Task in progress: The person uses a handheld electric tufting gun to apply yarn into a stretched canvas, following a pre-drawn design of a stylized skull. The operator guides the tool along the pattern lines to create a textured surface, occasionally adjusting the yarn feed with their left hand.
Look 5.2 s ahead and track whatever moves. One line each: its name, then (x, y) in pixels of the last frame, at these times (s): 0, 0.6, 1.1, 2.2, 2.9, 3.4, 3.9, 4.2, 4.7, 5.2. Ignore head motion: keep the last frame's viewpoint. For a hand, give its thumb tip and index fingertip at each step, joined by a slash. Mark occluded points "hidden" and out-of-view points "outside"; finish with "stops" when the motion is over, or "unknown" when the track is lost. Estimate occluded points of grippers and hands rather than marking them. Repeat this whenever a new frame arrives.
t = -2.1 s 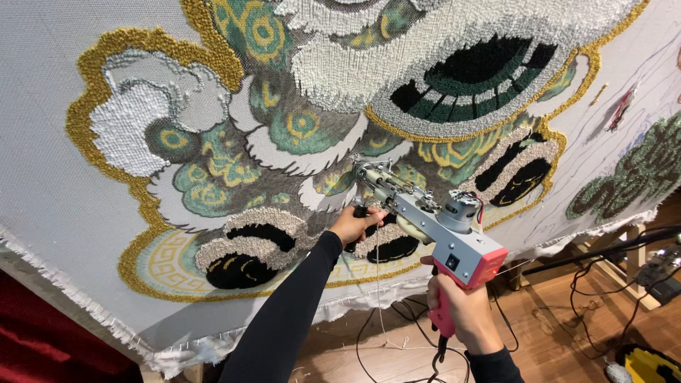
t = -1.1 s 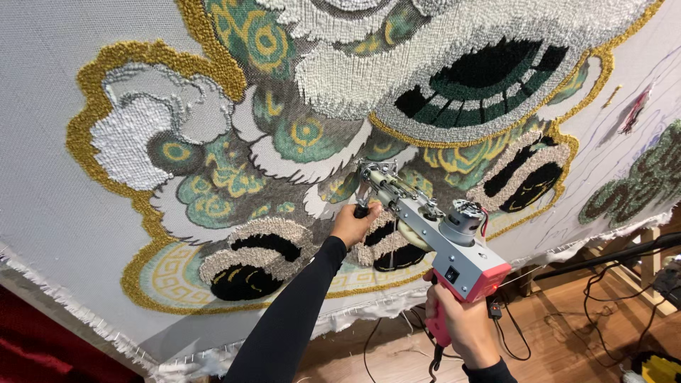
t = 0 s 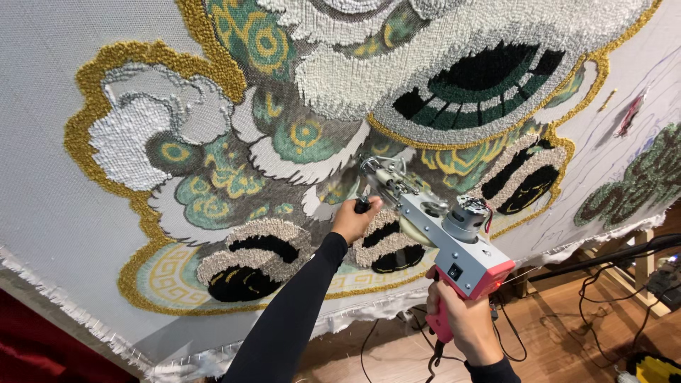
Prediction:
pink and silver tufting gun: (449, 242) (479, 245) (522, 267) (500, 269) (490, 262) (483, 255) (457, 245) (444, 244) stops
pale yarn strand: (402, 279) (396, 277) (414, 293) (405, 299) (391, 296) (388, 294) (390, 290) (392, 286) (396, 279) (403, 278)
left hand: (383, 203)/(371, 217) (400, 217)/(399, 211) (428, 233)/(428, 234) (417, 244)/(416, 245) (406, 249)/(400, 254) (401, 244)/(397, 251) (392, 229)/(389, 232) (378, 218)/(371, 224) (374, 214)/(366, 224) (374, 210)/(364, 220)
right hand: (437, 283)/(432, 276) (479, 296)/(461, 277) (532, 330)/(504, 306) (510, 334)/(486, 306) (497, 323)/(469, 300) (487, 314)/(465, 298) (456, 292)/(443, 278) (438, 290)/(431, 282) stops

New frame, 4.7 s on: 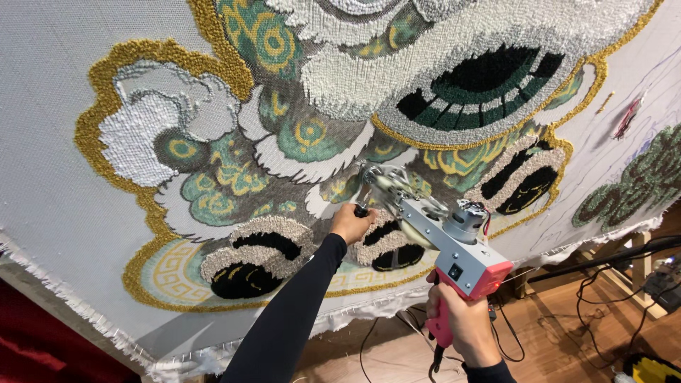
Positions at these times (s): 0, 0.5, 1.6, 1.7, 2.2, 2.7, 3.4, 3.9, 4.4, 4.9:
pink and silver tufting gun: (448, 243) (448, 240) (457, 236) (462, 234) (511, 223) (535, 229) (512, 235) (502, 233) (490, 228) (466, 234)
pale yarn strand: (397, 277) (405, 275) (410, 273) (414, 274) (428, 287) (430, 295) (412, 295) (409, 293) (403, 293) (395, 290)
left hand: (376, 212)/(368, 222) (376, 208)/(366, 218) (383, 204)/(376, 212) (388, 206)/(389, 202) (423, 221)/(422, 216) (433, 235)/(431, 237) (414, 249)/(419, 248) (410, 243)/(412, 244) (408, 228)/(405, 235) (393, 221)/(390, 224)
right hand: (437, 286)/(433, 280) (436, 284)/(433, 278) (447, 278)/(438, 266) (452, 279)/(441, 263) (526, 282)/(499, 264) (556, 289)/(524, 273) (530, 293)/(497, 276) (515, 286)/(485, 272) (498, 281)/(473, 265) (463, 282)/(447, 267)

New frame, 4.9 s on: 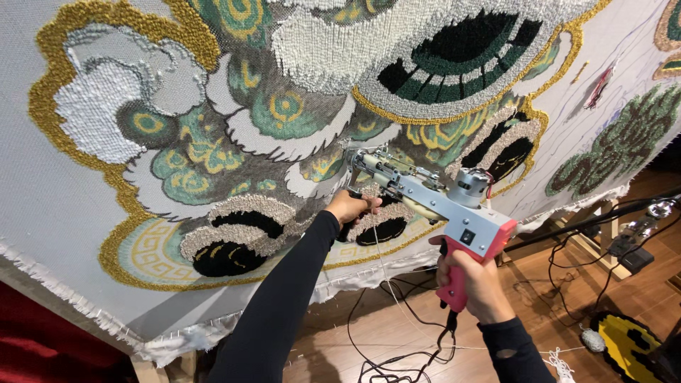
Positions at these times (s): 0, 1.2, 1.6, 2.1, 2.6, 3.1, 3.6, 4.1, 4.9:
pink and silver tufting gun: (451, 210) (443, 207) (448, 201) (452, 197) (483, 188) (548, 212) (522, 194) (392, 195) (338, 282)
pale yarn strand: (383, 268) (384, 268) (410, 240) (415, 221) (452, 220) (485, 262) (472, 265) (378, 242) (487, 245)
left hand: (379, 200)/(376, 203) (368, 190)/(361, 197) (370, 185)/(363, 192) (373, 181)/(365, 190) (399, 187)/(390, 175) (457, 212)/(451, 208) (425, 211)/(430, 213) (323, 216)/(321, 212) (283, 261)/(274, 236)
right hand: (450, 256)/(434, 242) (436, 250)/(428, 247) (442, 248)/(430, 240) (446, 242)/(434, 238) (495, 243)/(468, 227) (576, 273)/(559, 263) (600, 241)/(529, 240) (437, 203)/(431, 192) (353, 166)/(354, 169)

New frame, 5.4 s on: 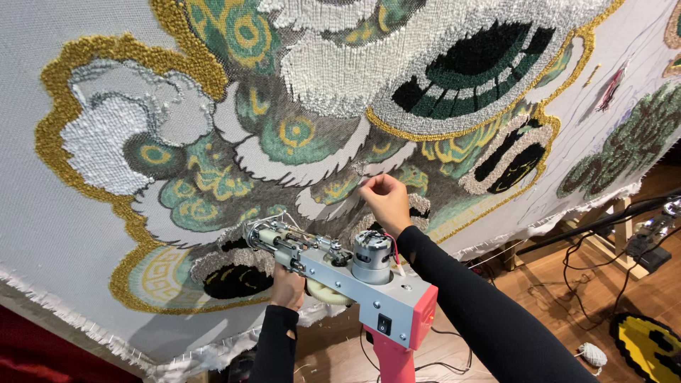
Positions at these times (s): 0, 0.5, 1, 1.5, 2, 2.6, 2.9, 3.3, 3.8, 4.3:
pink and silver tufting gun: (363, 295) (368, 300) (377, 304) (378, 306) (381, 311) (383, 313) (396, 289) (390, 222) (402, 248) (405, 259)
light grey yarn ball: (592, 354) (592, 354) (592, 354) (592, 354) (592, 354) (592, 354) (592, 354) (603, 364) (611, 370) (541, 355)
pale yarn strand: (493, 255) (493, 255) (493, 255) (493, 255) (493, 255) (493, 255) (505, 260) (491, 279) (650, 220) (623, 168)
left hand: (305, 275)/(295, 246) (312, 272)/(307, 254) (314, 280)/(310, 256) (320, 273)/(315, 256) (322, 276)/(322, 264) (321, 284)/(320, 266) (331, 270)/(335, 253) (318, 227)/(306, 226) (340, 243)/(339, 246) (344, 259)/(343, 265)
right hand: (361, 186)/(365, 188) (372, 168)/(369, 159) (369, 179)/(373, 176) (361, 175)/(367, 170) (367, 183)/(373, 183) (366, 192)/(368, 178) (367, 243)/(366, 233) (522, 290)/(525, 291) outside outside

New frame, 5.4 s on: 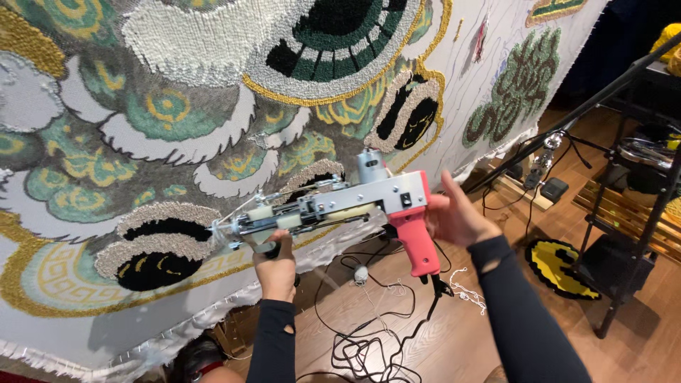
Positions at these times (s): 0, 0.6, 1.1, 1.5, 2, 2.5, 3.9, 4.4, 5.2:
pink and silver tufting gun: (367, 198) (407, 208) (411, 208) (413, 212) (405, 199) (396, 194) (360, 194) (337, 201) (342, 200)
pale yarn strand: (325, 279) (332, 293) (323, 294) (322, 285) (324, 277) (320, 274) (300, 262) (293, 262) (297, 258)
left hand: (288, 234)/(287, 235) (323, 237)/(321, 243) (320, 225)/(325, 229) (320, 215)/(319, 221) (326, 206)/(325, 212) (318, 207)/(320, 208) (289, 193)/(292, 191) (285, 192)/(283, 195) (277, 186)/(267, 201)
right hand: (435, 179)/(401, 199) (430, 221)/(423, 222) (440, 222)/(425, 222) (431, 233)/(410, 243) (406, 230)/(401, 234) (394, 223)/(398, 228) (345, 220)/(354, 225) (319, 228)/(331, 209) (327, 233)/(332, 238)

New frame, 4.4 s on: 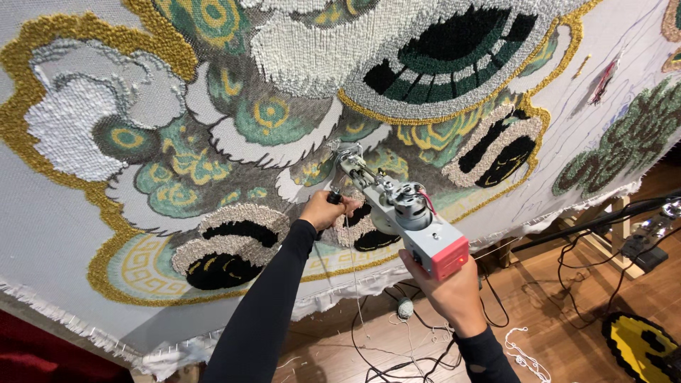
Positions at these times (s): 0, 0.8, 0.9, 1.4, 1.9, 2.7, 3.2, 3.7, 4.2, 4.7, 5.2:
pink and silver tufting gun: (415, 226) (419, 226) (420, 225) (421, 223) (428, 222) (473, 222) (509, 226) (489, 227) (475, 222) (448, 221) (437, 225)
pale yarn strand: (354, 277) (361, 273) (360, 273) (380, 270) (385, 259) (378, 282) (394, 281) (380, 284) (377, 278) (367, 274) (355, 272)
left hand: (356, 204)/(353, 207) (351, 197)/(337, 209) (352, 195)/(337, 207) (354, 194)/(337, 204) (351, 189)/(336, 204) (395, 207)/(394, 202) (410, 221)/(412, 222) (397, 229)/(394, 234) (388, 225)/(385, 232) (377, 211)/(373, 216) (365, 212)/(356, 219)
right hand: (404, 255)/(417, 236) (404, 259)/(407, 264) (406, 258)/(409, 262) (408, 261)/(409, 261) (410, 258)/(410, 259) (475, 267)/(466, 262) (515, 275)/(511, 274) (494, 274)/(474, 268) (479, 268)/(459, 263) (441, 263)/(431, 257) (428, 266)/(419, 259)

